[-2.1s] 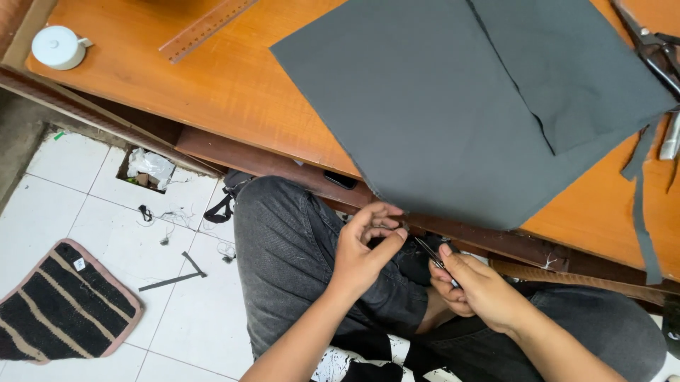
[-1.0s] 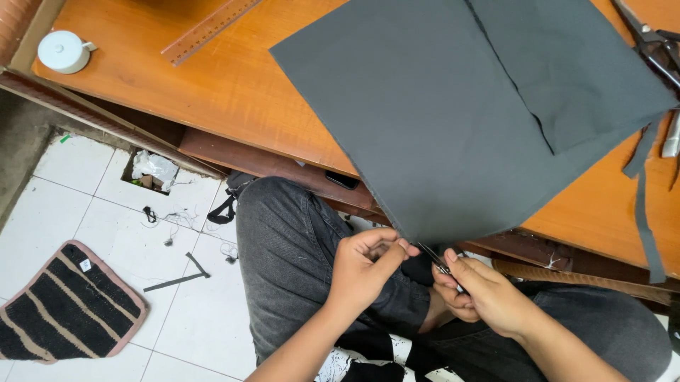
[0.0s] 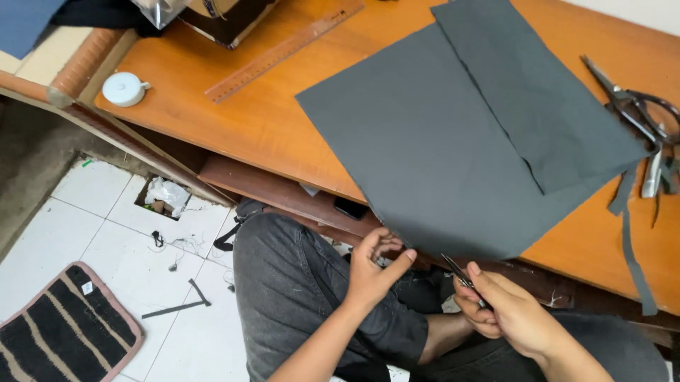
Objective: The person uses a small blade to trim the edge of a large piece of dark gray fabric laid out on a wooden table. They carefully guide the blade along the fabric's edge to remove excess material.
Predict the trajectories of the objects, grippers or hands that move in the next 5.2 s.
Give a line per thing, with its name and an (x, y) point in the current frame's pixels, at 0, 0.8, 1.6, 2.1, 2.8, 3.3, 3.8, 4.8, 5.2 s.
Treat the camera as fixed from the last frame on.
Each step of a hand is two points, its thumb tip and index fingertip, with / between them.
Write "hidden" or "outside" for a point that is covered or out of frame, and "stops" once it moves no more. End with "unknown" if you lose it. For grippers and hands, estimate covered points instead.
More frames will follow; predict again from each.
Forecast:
large dark gray fabric sheet: (436, 143) (436, 142) (436, 142) (437, 141) (451, 154) (442, 128) (464, 133) (457, 135) (457, 133)
narrow dark gray fabric piece: (533, 93) (533, 93) (533, 93) (533, 93) (533, 93) (526, 50) (554, 65) (544, 81) (544, 81)
small black thread snips: (463, 278) (488, 295) (504, 292) (503, 281) (611, 275) (554, 136) (595, 166) (497, 291) (476, 282)
left hand: (411, 253)/(397, 236) (420, 307)/(402, 261) (398, 249)/(407, 240) (416, 240)/(418, 249) (373, 242)/(374, 234) (436, 168)/(407, 101) (387, 202)/(384, 223) (435, 243)/(432, 238) (436, 243)/(440, 246)
right hand: (466, 262)/(476, 302) (491, 275)/(494, 318) (506, 272)/(512, 314) (500, 259)/(506, 300) outside/(605, 290) (525, 137)/(555, 140) (580, 154)/(591, 172) (496, 263)/(485, 299) (474, 259)/(463, 290)

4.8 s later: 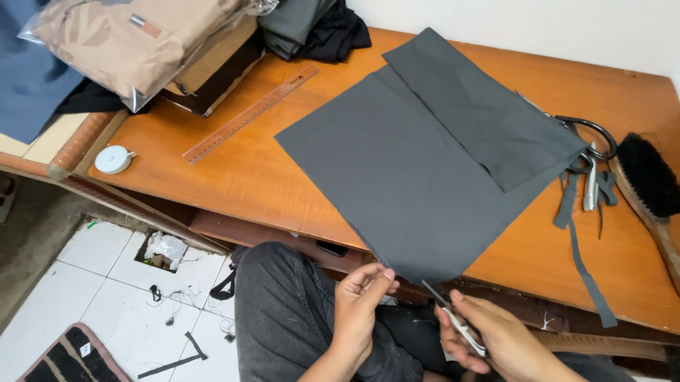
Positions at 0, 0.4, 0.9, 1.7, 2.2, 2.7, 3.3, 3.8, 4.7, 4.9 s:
large dark gray fabric sheet: (397, 173) (396, 171) (393, 172) (389, 176) (386, 178) stops
small black thread snips: (452, 315) (430, 307) (418, 310) (406, 303) (408, 304) (407, 305) (406, 304) stops
left hand: (390, 273)/(389, 269) (390, 273)/(394, 275) (379, 275)/(382, 284) (378, 282)/(381, 292) (378, 282)/(381, 296) (378, 283)/(382, 295) (378, 285)/(382, 295) (378, 288)/(381, 299) stops
right hand: (448, 287)/(442, 324) (426, 285)/(419, 317) (414, 293)/(413, 323) (402, 290)/(407, 318) (405, 291)/(412, 320) (402, 289)/(413, 320) stops

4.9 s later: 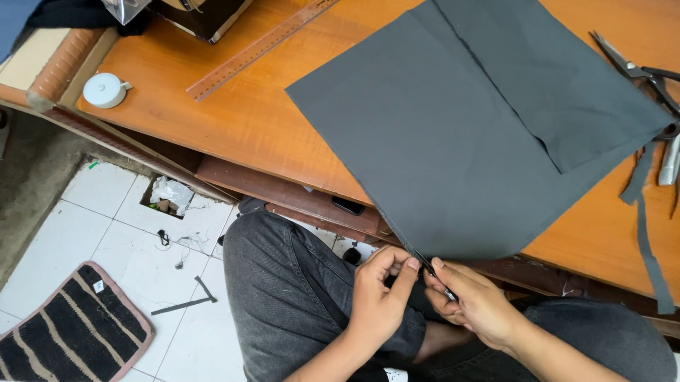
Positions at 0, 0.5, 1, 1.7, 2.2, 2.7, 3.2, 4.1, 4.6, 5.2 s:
left hand: (414, 260)/(415, 272) (414, 262)/(415, 272) (406, 273)/(414, 269) (399, 258)/(408, 239) (409, 262)/(416, 264) (401, 249)/(404, 235) (407, 253)/(411, 253) (405, 255)/(410, 259) stops
right hand: (433, 258)/(441, 293) (433, 260)/(441, 293) (432, 258)/(441, 291) (438, 264)/(446, 295) (444, 269)/(450, 305) (441, 267)/(449, 301) (442, 263)/(448, 297) (434, 258)/(436, 295) (425, 254)/(433, 289) (422, 256)/(440, 297)

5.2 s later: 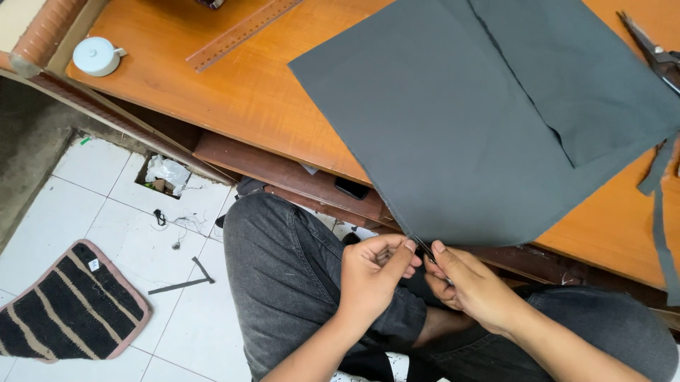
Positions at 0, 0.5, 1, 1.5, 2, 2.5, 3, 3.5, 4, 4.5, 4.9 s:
small black thread snips: (433, 260) (433, 260) (432, 262) (439, 261) (440, 266) (434, 264) (432, 261) (432, 265) (436, 268) (433, 267) (447, 264)
left hand: (413, 245)/(418, 246) (415, 246)/(421, 250) (409, 249)/(416, 253) (403, 239)/(404, 218) (411, 242)/(411, 243) (406, 240)/(408, 243) (404, 240)/(408, 242) (414, 250)/(417, 249) (419, 264)/(412, 248) (408, 249)/(415, 251) (411, 244)/(406, 223)
right hand: (433, 243)/(450, 284) (432, 244)/(450, 282) (433, 244)/(446, 281) (439, 245)/(450, 284) (440, 248)/(450, 287) (433, 244)/(448, 288) (434, 242)/(440, 281) (430, 245)/(448, 289) (434, 248)/(448, 288) (432, 249)/(446, 289) (451, 248)/(461, 287)

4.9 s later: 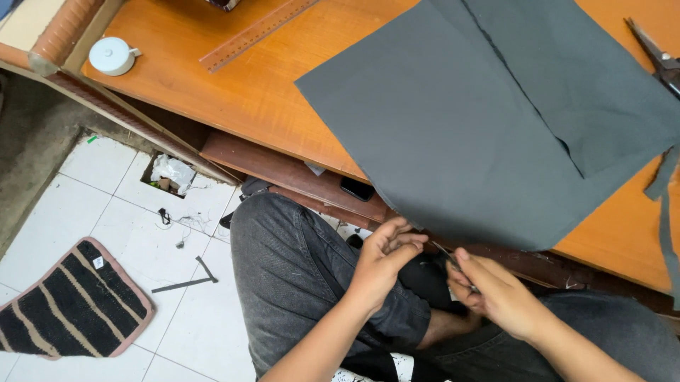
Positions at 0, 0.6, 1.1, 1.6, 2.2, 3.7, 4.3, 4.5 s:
large dark gray fabric sheet: (450, 127) (444, 118) (468, 121) (478, 121) (484, 119) (480, 119) stops
narrow dark gray fabric piece: (567, 65) (551, 6) (601, 49) stops
small black thread snips: (455, 265) (565, 105) (609, 203) (502, 280) (486, 276) (476, 269) stops
left hand: (419, 245)/(414, 224) (451, 226)/(452, 234) (456, 247)/(449, 249) (452, 244)/(440, 249) (455, 248)/(457, 255) (452, 251)/(451, 257) stops
right hand: (458, 250)/(469, 288) (527, 112)/(572, 65) (601, 194)/(579, 228) (502, 264)/(502, 300) (493, 262)/(468, 267) (476, 254)/(480, 289) (474, 253)/(487, 290) (476, 254)/(486, 289)

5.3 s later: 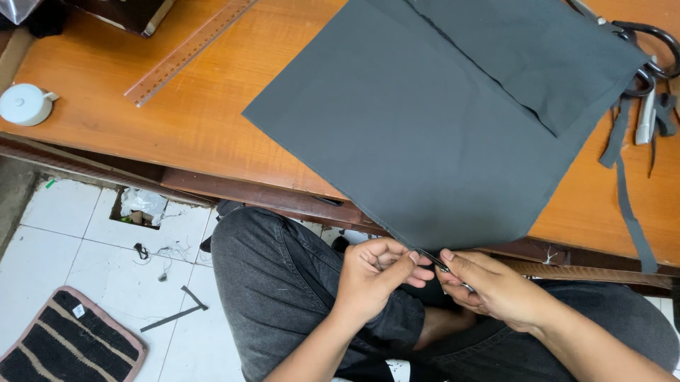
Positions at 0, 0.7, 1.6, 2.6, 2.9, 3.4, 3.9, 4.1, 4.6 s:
narrow dark gray fabric piece: (524, 37) (524, 37) (524, 37) (524, 37) (524, 37) (524, 37) (524, 37) (524, 37) (522, 17)
small black thread snips: (446, 270) (443, 268) (443, 268) (442, 268) (443, 271) (445, 273) (534, 243) (569, 193) (515, 151)
left hand: (416, 255)/(418, 262) (418, 259)/(418, 263) (418, 259)/(420, 267) (411, 261)/(414, 271) (410, 259)/(415, 270) (416, 259)/(417, 269) (401, 261)/(399, 240) (411, 251)/(402, 257) (426, 231)/(418, 245)
right hand: (443, 251)/(458, 287) (439, 249)/(458, 285) (439, 252)/(461, 287) (439, 252)/(463, 286) (439, 253)/(463, 287) (439, 252)/(462, 288) (546, 215)/(530, 253) (516, 192)/(535, 159) (483, 158)/(517, 106)

